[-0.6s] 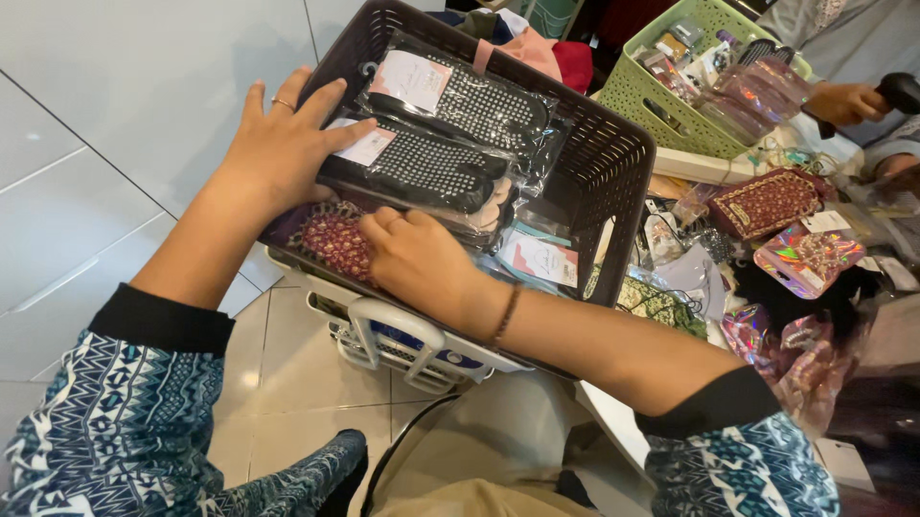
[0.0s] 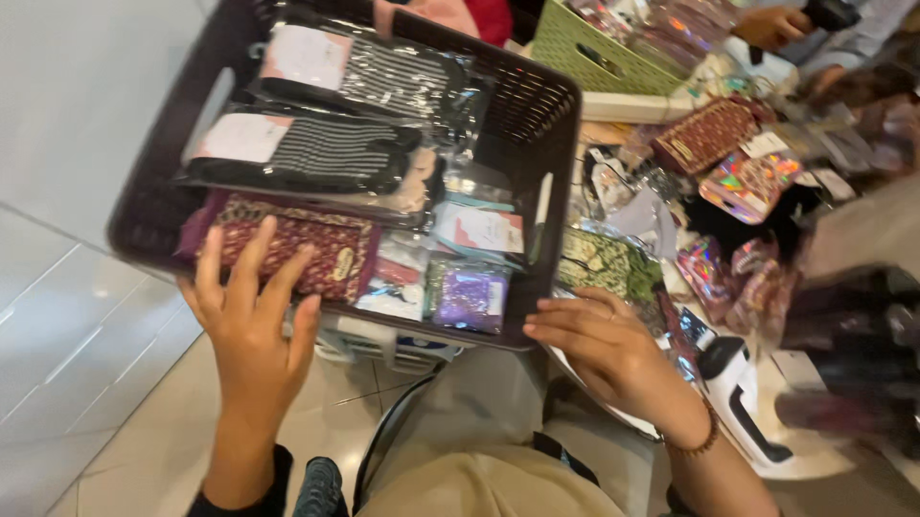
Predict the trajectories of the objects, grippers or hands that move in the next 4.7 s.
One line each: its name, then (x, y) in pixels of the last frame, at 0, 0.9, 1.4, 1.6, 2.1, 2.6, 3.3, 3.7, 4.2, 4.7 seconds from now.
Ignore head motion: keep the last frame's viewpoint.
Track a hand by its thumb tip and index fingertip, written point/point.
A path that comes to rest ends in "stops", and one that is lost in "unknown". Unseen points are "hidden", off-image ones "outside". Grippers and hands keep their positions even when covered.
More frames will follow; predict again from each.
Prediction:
green patterned pouch with tag: (604, 266) (604, 266) (604, 266) (609, 262) (608, 279) (590, 280) (578, 275) (575, 275) (574, 275) (598, 281)
white and black barcode scanner: (736, 398) (736, 398) (739, 382) (741, 383) (737, 380) (722, 397) (653, 416) (657, 416) (657, 414) (732, 390)
left hand: (313, 293)/(310, 253) (605, 339)/(621, 340) (660, 308)/(666, 282) (668, 266)/(671, 264) (677, 291)/(669, 287) (655, 297)/(647, 297) (643, 308)/(646, 300) (645, 309)/(649, 299) (645, 307)/(647, 298) (627, 284)/(643, 258)
right hand: (556, 346)/(527, 331) (708, 390)/(759, 383) (715, 405)/(752, 386) (719, 406)/(760, 388) (701, 387)/(749, 377) (681, 411)/(715, 402) (627, 439)/(644, 437) (629, 438)/(645, 453) (630, 438)/(646, 449) (703, 414)/(741, 394)

